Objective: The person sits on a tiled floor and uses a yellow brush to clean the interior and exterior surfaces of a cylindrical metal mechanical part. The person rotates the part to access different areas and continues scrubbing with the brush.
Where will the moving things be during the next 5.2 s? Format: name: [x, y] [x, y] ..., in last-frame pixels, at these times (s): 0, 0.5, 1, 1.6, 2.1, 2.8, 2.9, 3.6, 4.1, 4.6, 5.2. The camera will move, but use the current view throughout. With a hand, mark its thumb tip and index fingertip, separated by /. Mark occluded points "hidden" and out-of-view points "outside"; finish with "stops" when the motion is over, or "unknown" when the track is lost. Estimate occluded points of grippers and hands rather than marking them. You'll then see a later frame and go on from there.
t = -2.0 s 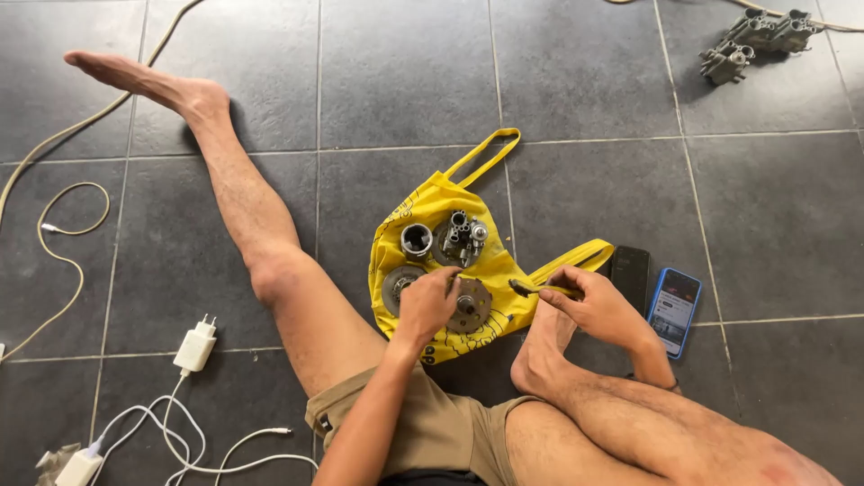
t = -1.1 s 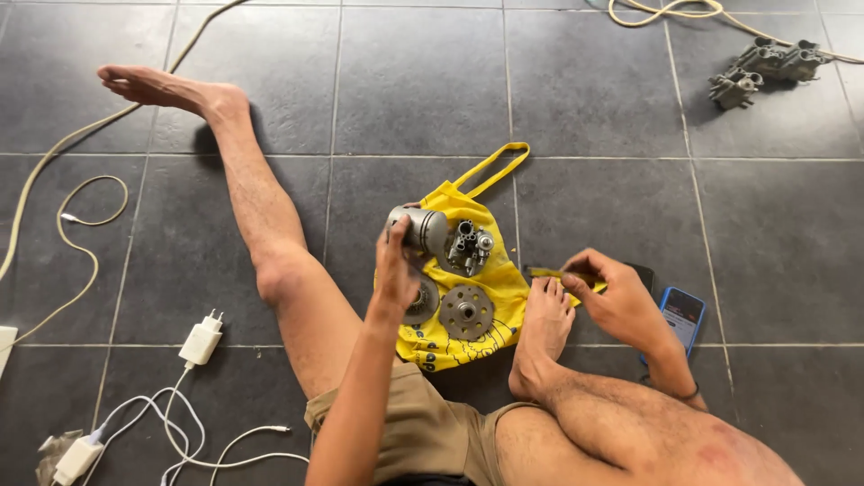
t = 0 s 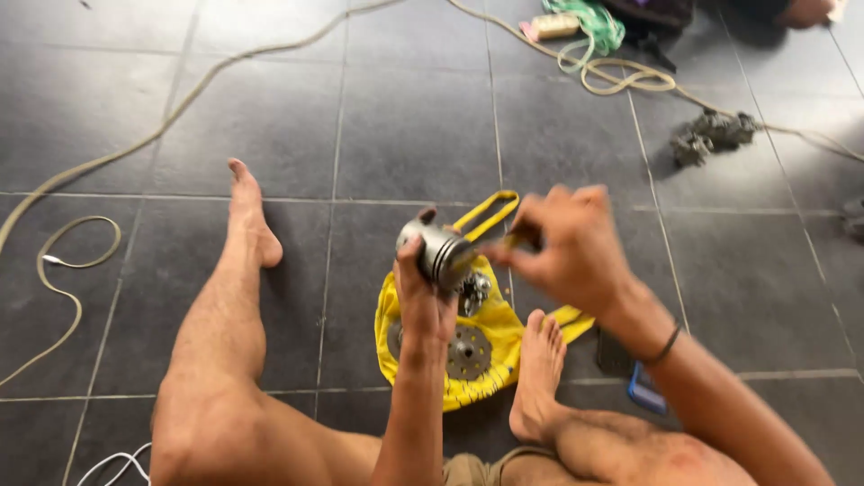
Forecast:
cylindrical metal piston: [436, 252] [456, 255] [484, 241] [459, 266] [457, 262] [467, 260] [468, 258] [477, 250] [473, 263] stops
yellow cleaning brush: [502, 243] [577, 221] [583, 236] [548, 246] [551, 241] [558, 269] [582, 243] [570, 257] [560, 272] stops
left hand: [413, 236]/[427, 213] [461, 233]/[443, 202] [507, 219]/[480, 183] [479, 248]/[451, 218] [482, 243]/[450, 213] [477, 245]/[451, 212] [475, 244]/[451, 212] [477, 239]/[461, 206] [495, 245]/[464, 211] [481, 245]/[453, 214] [480, 238]/[462, 203]
right hand: [482, 257]/[517, 237] [558, 197]/[606, 216] [561, 219]/[590, 243] [539, 222]/[570, 250] [536, 217]/[567, 249] [528, 250]/[558, 282] [558, 224]/[586, 258] [540, 239]/[567, 265] [529, 253]/[561, 283] [522, 255]/[552, 282] [518, 251]/[551, 279]

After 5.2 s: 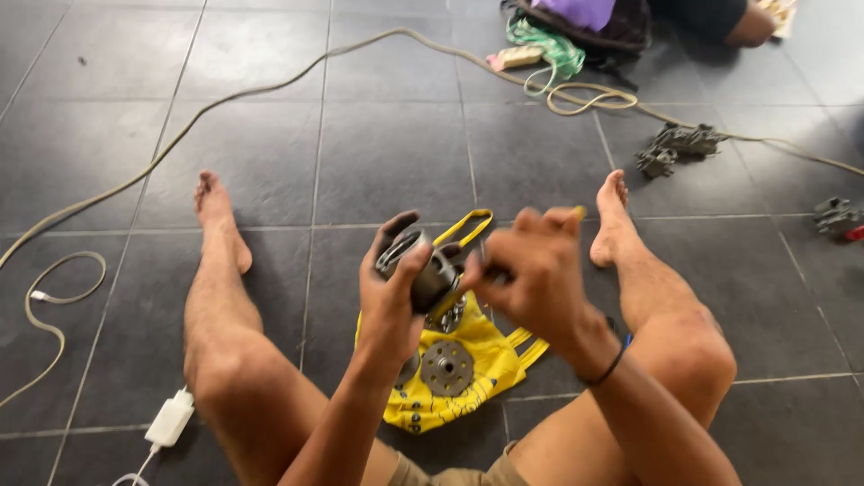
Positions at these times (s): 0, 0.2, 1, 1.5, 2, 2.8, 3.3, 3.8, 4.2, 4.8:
yellow cleaning brush: [495, 271] [507, 260] [506, 260] [493, 268] [517, 256] [508, 256] [511, 264] [510, 252] [532, 235] [496, 266]
left hand: [426, 246]/[413, 217] [427, 243]/[418, 219] [432, 245]/[416, 216] [432, 245]/[414, 228] [427, 245]/[407, 223] [436, 252]/[417, 231] [426, 250]/[415, 228] [403, 244]/[405, 222] [424, 246]/[415, 221] [427, 240]/[407, 223]
right hand: [460, 255]/[494, 279] [479, 244]/[511, 269] [479, 243]/[515, 268] [463, 255]/[493, 277] [498, 241]/[525, 270] [472, 244]/[502, 264] [482, 248]/[511, 276] [485, 233]/[516, 258] [511, 207]/[538, 243] [472, 248]/[503, 272]

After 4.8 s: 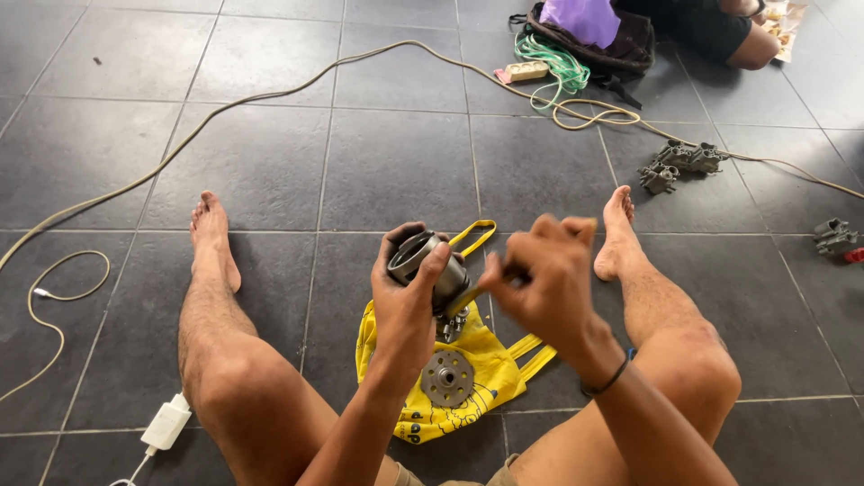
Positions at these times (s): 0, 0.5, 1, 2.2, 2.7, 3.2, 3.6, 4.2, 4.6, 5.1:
yellow cleaning brush: [510, 274] [512, 254] [515, 246] [499, 270] [508, 258] [519, 238] [553, 254] [505, 284] [466, 281] [465, 270]
left hand: [443, 245]/[422, 227] [435, 248]/[418, 231] [436, 249]/[418, 229] [430, 243]/[413, 231] [432, 242]/[414, 226] [442, 257]/[410, 226] [456, 273]/[414, 230] [449, 272]/[447, 244] [440, 271]/[446, 249] [434, 287]/[443, 252]
right hand: [487, 255]/[517, 280] [495, 236]/[521, 261] [500, 227]/[528, 252] [473, 253]/[502, 279] [488, 240]/[516, 263] [501, 218]/[528, 245] [529, 250]/[540, 257] [488, 274]/[503, 290] [467, 289]/[465, 290] [471, 257]/[474, 266]

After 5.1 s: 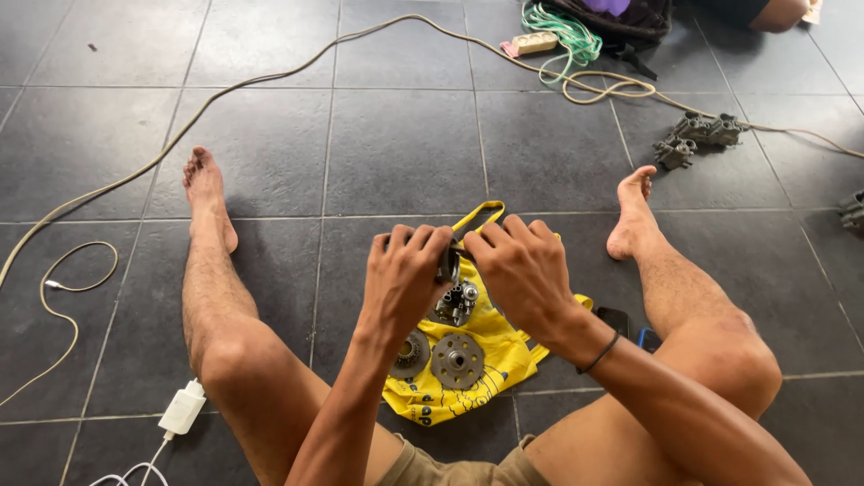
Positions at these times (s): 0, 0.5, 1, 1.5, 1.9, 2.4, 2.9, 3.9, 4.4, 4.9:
cylindrical metal piston: [444, 263] [459, 264] [455, 265] [444, 265] [426, 285] [411, 279] [415, 290] [450, 285] [454, 286] [461, 292]
yellow cleaning brush: [473, 257] [489, 254] [496, 269] [581, 247] [582, 265] [523, 345] [514, 348] [498, 314] [497, 310] [516, 334]
left hand: [441, 274]/[449, 238] [452, 279]/[474, 241] [459, 277]/[464, 236] [468, 265]/[452, 236] [472, 287]/[424, 258] [458, 279]/[405, 256] [463, 287]/[410, 274] [474, 272]/[454, 252] [476, 275]/[462, 253] [481, 285]/[469, 259]
right hand: [479, 242]/[482, 251] [479, 255]/[485, 262] [492, 272]/[499, 273] [586, 258]/[581, 265] [604, 280]/[592, 257] [584, 413]/[518, 367] [527, 384]/[507, 340] [479, 320]/[483, 313] [483, 318]/[480, 310] [498, 340]/[500, 329]

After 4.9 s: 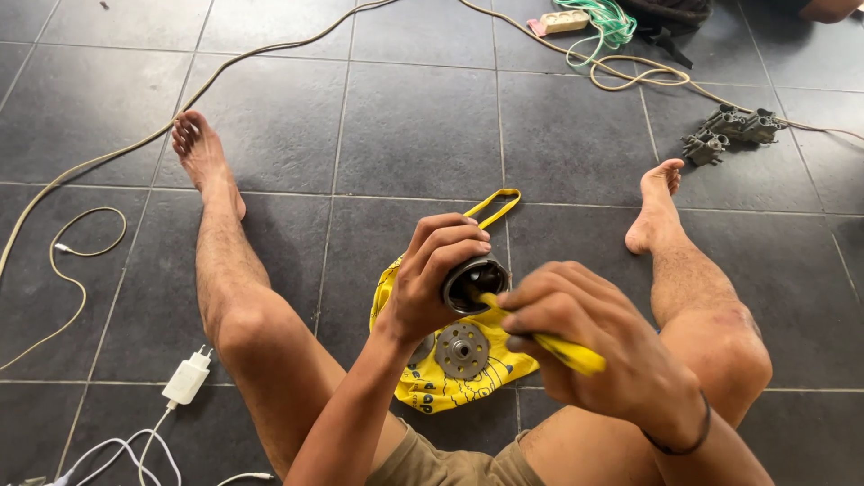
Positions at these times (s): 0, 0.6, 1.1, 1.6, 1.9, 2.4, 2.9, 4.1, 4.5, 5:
cylindrical metal piston: [473, 282] [473, 288] [471, 286] [467, 285] [464, 289] [475, 295] [480, 292] [495, 290] [494, 280] [497, 271]
yellow cleaning brush: [531, 332] [527, 328] [558, 358] [565, 346] [543, 338] [561, 374] [540, 359] [548, 335] [545, 308] [555, 284]
left hand: [494, 276]/[485, 248] [494, 283]/[485, 252] [519, 279]/[468, 260] [513, 277]/[464, 253] [508, 279]/[464, 257] [514, 293]/[481, 262] [499, 281]/[489, 254] [529, 300]/[514, 255] [531, 286]/[513, 247] [533, 272]/[504, 236]
right hand: [511, 337]/[514, 325] [500, 329]/[500, 320] [539, 348]/[545, 341] [554, 344]/[556, 334] [521, 343]/[517, 333] [551, 400]/[538, 374] [514, 359]/[516, 348] [519, 337]/[527, 329] [511, 299]/[521, 293] [528, 276]/[538, 280]

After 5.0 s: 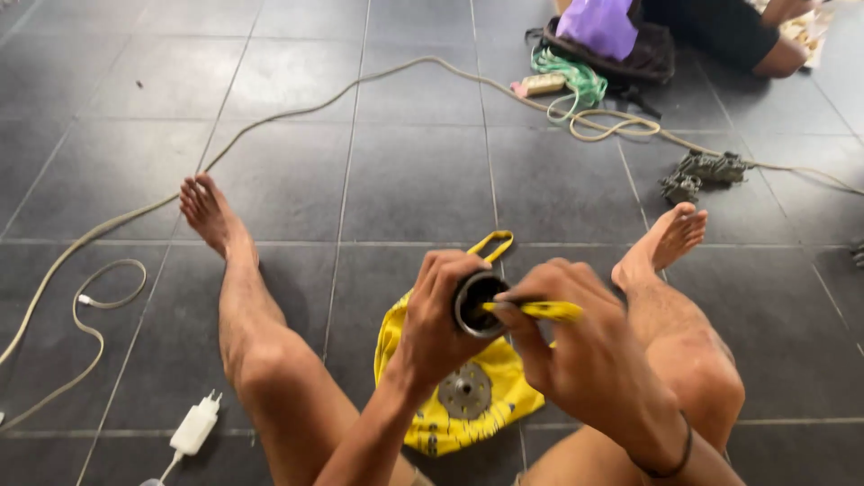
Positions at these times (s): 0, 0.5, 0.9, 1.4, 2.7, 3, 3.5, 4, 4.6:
cylindrical metal piston: [481, 304] [487, 318] [487, 317] [479, 309] [474, 298] [468, 289] [469, 294] [472, 299] [477, 306]
yellow cleaning brush: [527, 309] [547, 335] [535, 324] [539, 318] [512, 283] [526, 279] [537, 287] [526, 313] [530, 304]
left hand: [513, 303]/[484, 272] [508, 342]/[501, 292] [503, 345]/[501, 295] [500, 338]/[492, 286] [490, 317]/[478, 273] [488, 307]/[471, 264] [489, 313]/[474, 269] [502, 318]/[477, 274] [499, 320]/[485, 280]
right hand: [504, 303]/[513, 306] [528, 335]/[524, 330] [529, 331]/[516, 321] [525, 320]/[525, 318] [507, 282]/[514, 289] [522, 275]/[529, 282] [535, 283]/[529, 289] [511, 316]/[503, 321] [517, 306]/[515, 308]

